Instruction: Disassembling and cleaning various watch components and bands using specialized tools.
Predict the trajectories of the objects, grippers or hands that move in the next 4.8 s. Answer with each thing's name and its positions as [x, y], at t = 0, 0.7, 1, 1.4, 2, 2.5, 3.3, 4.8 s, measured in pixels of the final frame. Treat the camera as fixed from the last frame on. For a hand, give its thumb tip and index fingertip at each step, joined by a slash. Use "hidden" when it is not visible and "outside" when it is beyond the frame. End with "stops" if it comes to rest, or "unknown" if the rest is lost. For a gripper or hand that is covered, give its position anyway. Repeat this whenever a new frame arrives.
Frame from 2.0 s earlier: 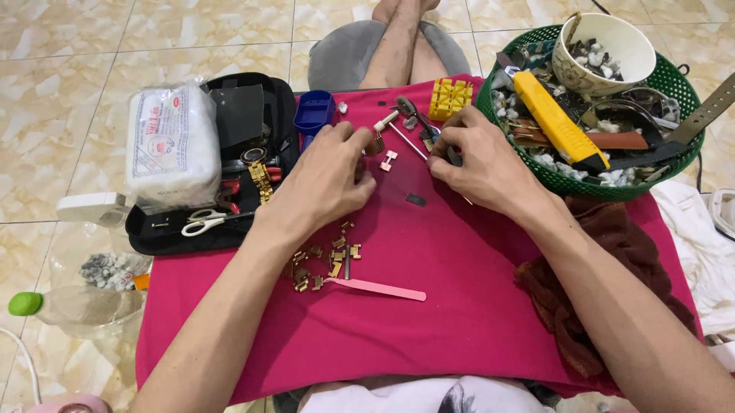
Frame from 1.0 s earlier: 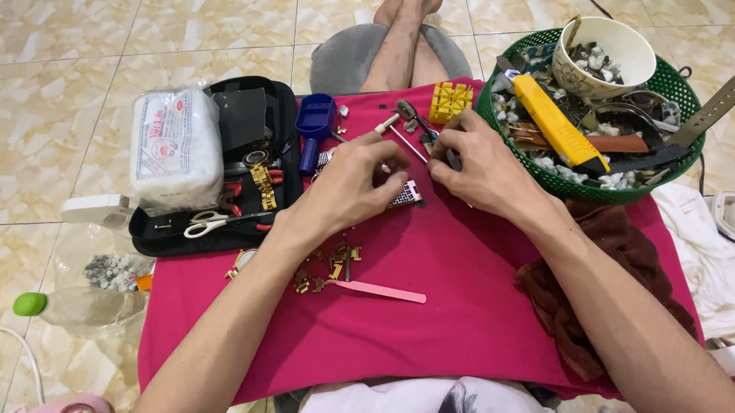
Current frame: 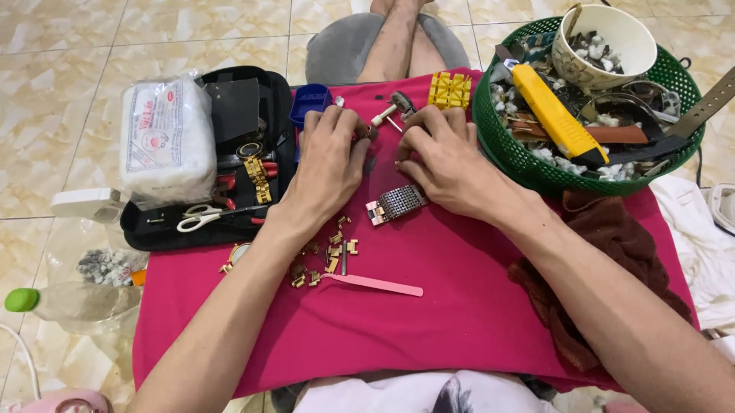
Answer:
H-shaped metal clasp link: [398, 171] [418, 188] [418, 188] [418, 188] [418, 188] [418, 188] hidden hidden
dirty cotton scraps: [406, 119] [406, 119] [406, 119] [406, 119] [404, 120] hidden hidden [373, 127]
left hand: [368, 143]/[365, 133] [370, 160]/[362, 154] [370, 162]/[368, 161] [373, 163]/[372, 160] [398, 118]/[406, 115] [387, 139]/[390, 127] [382, 130]/[388, 126] [370, 115]/[381, 124]
right hand: [401, 165]/[411, 156] [441, 138]/[429, 132] [432, 143]/[419, 131] [428, 144]/[423, 137] [414, 121]/[406, 107] [423, 133]/[419, 129] [403, 136]/[411, 119] [383, 125]/[376, 118]

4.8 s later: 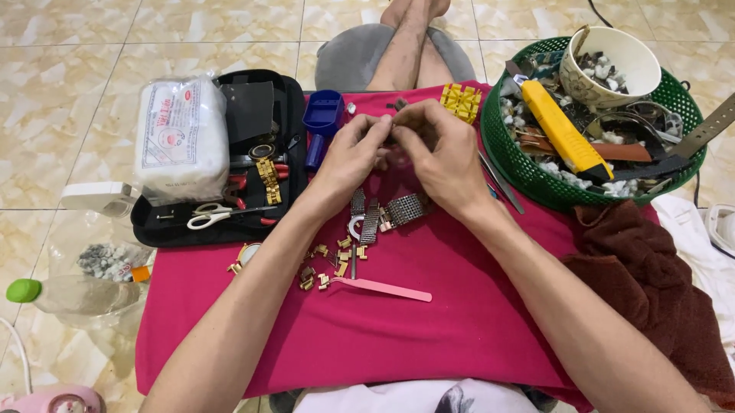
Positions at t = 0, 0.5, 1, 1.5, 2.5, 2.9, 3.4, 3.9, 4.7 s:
small watch hammer: [423, 151] [423, 151] [413, 170] stops
blue-handled toothbrush: [399, 106] [403, 114] [410, 167] stops
dirty cotton scraps: [388, 132] [372, 133] [358, 134] [354, 135] [359, 138] [357, 139] [358, 150] [358, 157] [365, 151]
left hand: [386, 120]/[394, 129] [365, 124]/[379, 130] [373, 124]/[378, 125] [372, 122]/[380, 130] [383, 133]/[383, 134] [380, 132]/[382, 133] [337, 115]/[358, 125] [341, 123]/[362, 132] [368, 124]/[378, 121]
right hand: [400, 131]/[393, 124] [410, 119]/[415, 106] [408, 132]/[400, 128] [406, 118]/[406, 114] [394, 105]/[386, 102] [394, 101]/[389, 100] [364, 136]/[353, 128] [362, 116]/[350, 115] [425, 163]/[411, 149]

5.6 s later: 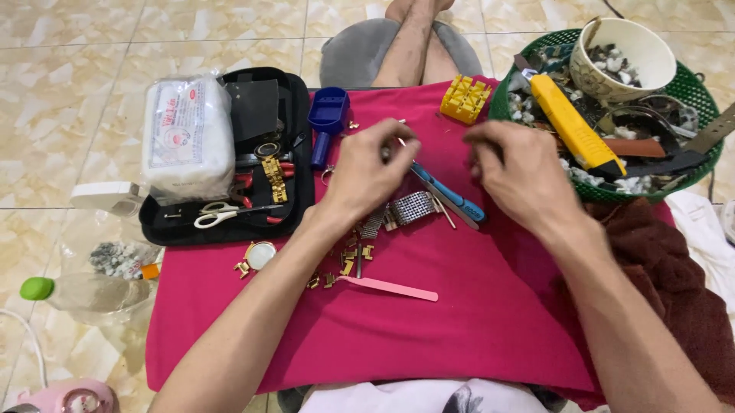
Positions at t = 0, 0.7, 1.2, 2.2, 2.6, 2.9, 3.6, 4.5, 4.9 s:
blue-handled toothbrush: [438, 187] [438, 187] [438, 187] [438, 187] [438, 187] [438, 187] [438, 187] [436, 154] [437, 141]
curved steel tweezers: hidden [476, 141] [489, 157] [518, 191] stops
dirty cotton scraps: [387, 151] [402, 168] [400, 168] hidden hidden hidden hidden hidden hidden
left hand: [414, 148]/[416, 140] [425, 170]/[418, 166] [424, 168]/[415, 166] [496, 98]/[523, 85] [526, 132]/[568, 57] [524, 128]/[528, 120] [487, 145]/[516, 133] [373, 152]/[389, 115] [373, 152]/[389, 109]
right hand: [485, 145]/[465, 140] [482, 167]/[481, 165] [430, 138]/[410, 132] [419, 153]/[433, 150] [426, 156]/[438, 150] [438, 164]/[447, 157] [430, 158]/[435, 146] [435, 159]/[438, 146] [439, 147]/[445, 140]

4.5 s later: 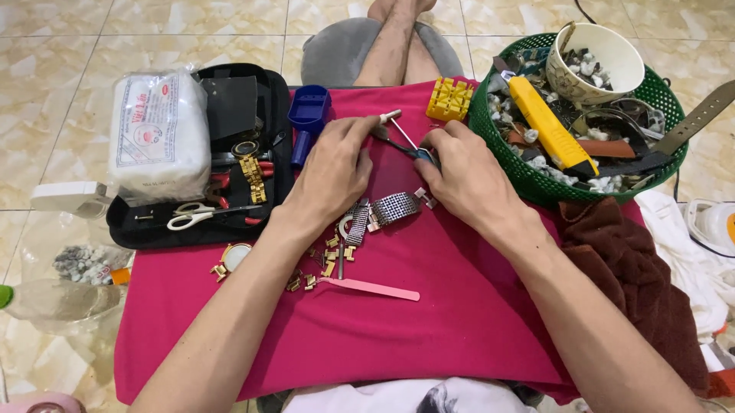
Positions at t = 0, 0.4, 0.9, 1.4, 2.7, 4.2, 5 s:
small watch hammer: [405, 137] [405, 137] [405, 137] [405, 137] [434, 145] stops
blue-handled toothbrush: [425, 156] [425, 144] [432, 134] [425, 127] [449, 151] [443, 133] [443, 133]
curved steel tweezers: [503, 194] [503, 194] [503, 194] [503, 194] [503, 194] [503, 194] [434, 154]
left hand: [361, 153]/[378, 117] [361, 153]/[378, 111] [363, 150]/[382, 117] [363, 151]/[380, 122] [365, 150]/[379, 137] [364, 152]/[380, 142] [365, 155]/[382, 154]
right hand: [423, 161]/[426, 149] [427, 150]/[433, 143] [431, 144]/[436, 125] [434, 135]/[421, 115] [449, 158]/[460, 146] [464, 152]/[449, 131] [460, 159]/[441, 152]

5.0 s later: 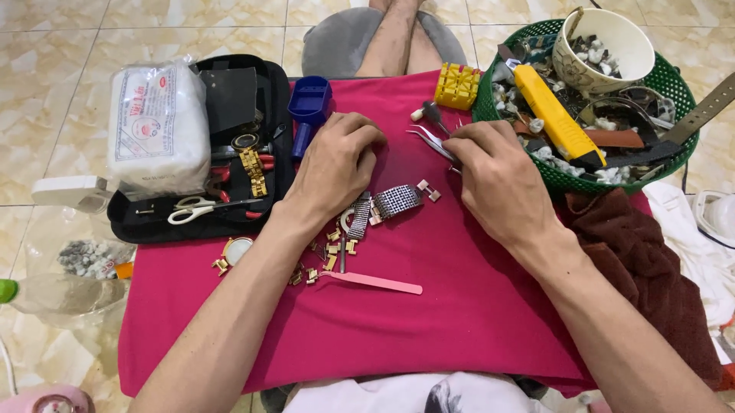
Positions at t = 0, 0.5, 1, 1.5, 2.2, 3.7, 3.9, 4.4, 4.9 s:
silver metal-band watch: [379, 206] [379, 206] [379, 206] [379, 206] [373, 211] [360, 216] stops
H-shaped metal clasp link: [428, 189] [428, 189] [428, 189] hidden hidden [424, 195] [426, 184] [380, 176] [372, 179]
curved steel tweezers: [438, 145] [445, 150] [468, 162] stops
left hand: [367, 147]/[384, 146] [367, 148]/[381, 146] [365, 149]/[380, 146] [355, 139]/[379, 133] [371, 174]/[376, 151] [340, 154]/[373, 150] [337, 154]/[371, 149] [335, 153]/[373, 148] [330, 147]/[358, 133]
right hand: [463, 151]/[445, 144] [473, 156]/[457, 152] [456, 168]/[447, 170] [414, 171]/[400, 161] [397, 225]/[384, 198] [421, 210]/[409, 196] [423, 194]/[412, 183] [391, 182]/[382, 174] [383, 168]/[370, 158]

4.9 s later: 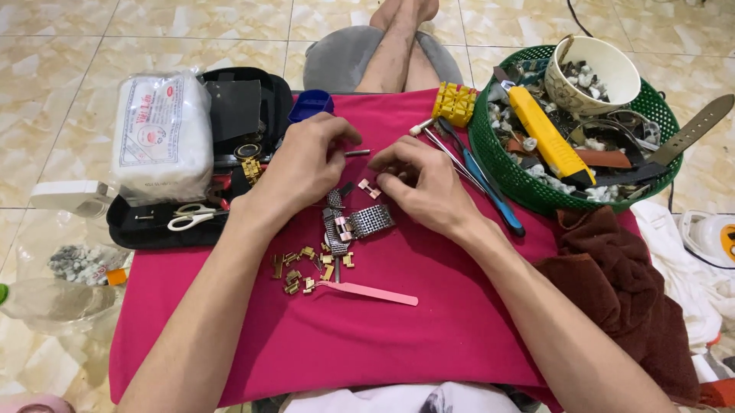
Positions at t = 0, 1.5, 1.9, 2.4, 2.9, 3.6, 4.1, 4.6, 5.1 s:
pink tweezers: [369, 291] [369, 291] [369, 291] [369, 291] [369, 291] [369, 291] [374, 284] [450, 136] [451, 137]
blue link remover tool: [310, 108] [317, 94] [339, 111] [377, 111] [361, 113] stops
metal pin punch: [355, 153] [367, 163] [370, 158] [407, 157] [408, 163] stops
left hand: [332, 157]/[360, 145] [314, 98]/[302, 98] [327, 111]/[309, 91] [367, 115]/[353, 88] [355, 122]/[350, 101] [351, 125]/[348, 116] stops
right hand: [383, 180]/[371, 169] [392, 168]/[390, 166] [383, 160]/[385, 156] [423, 159]/[422, 154] [445, 164]/[446, 158] [409, 195]/[406, 191] [385, 285]/[386, 278] [438, 170]/[441, 166] [449, 172]/[460, 168]

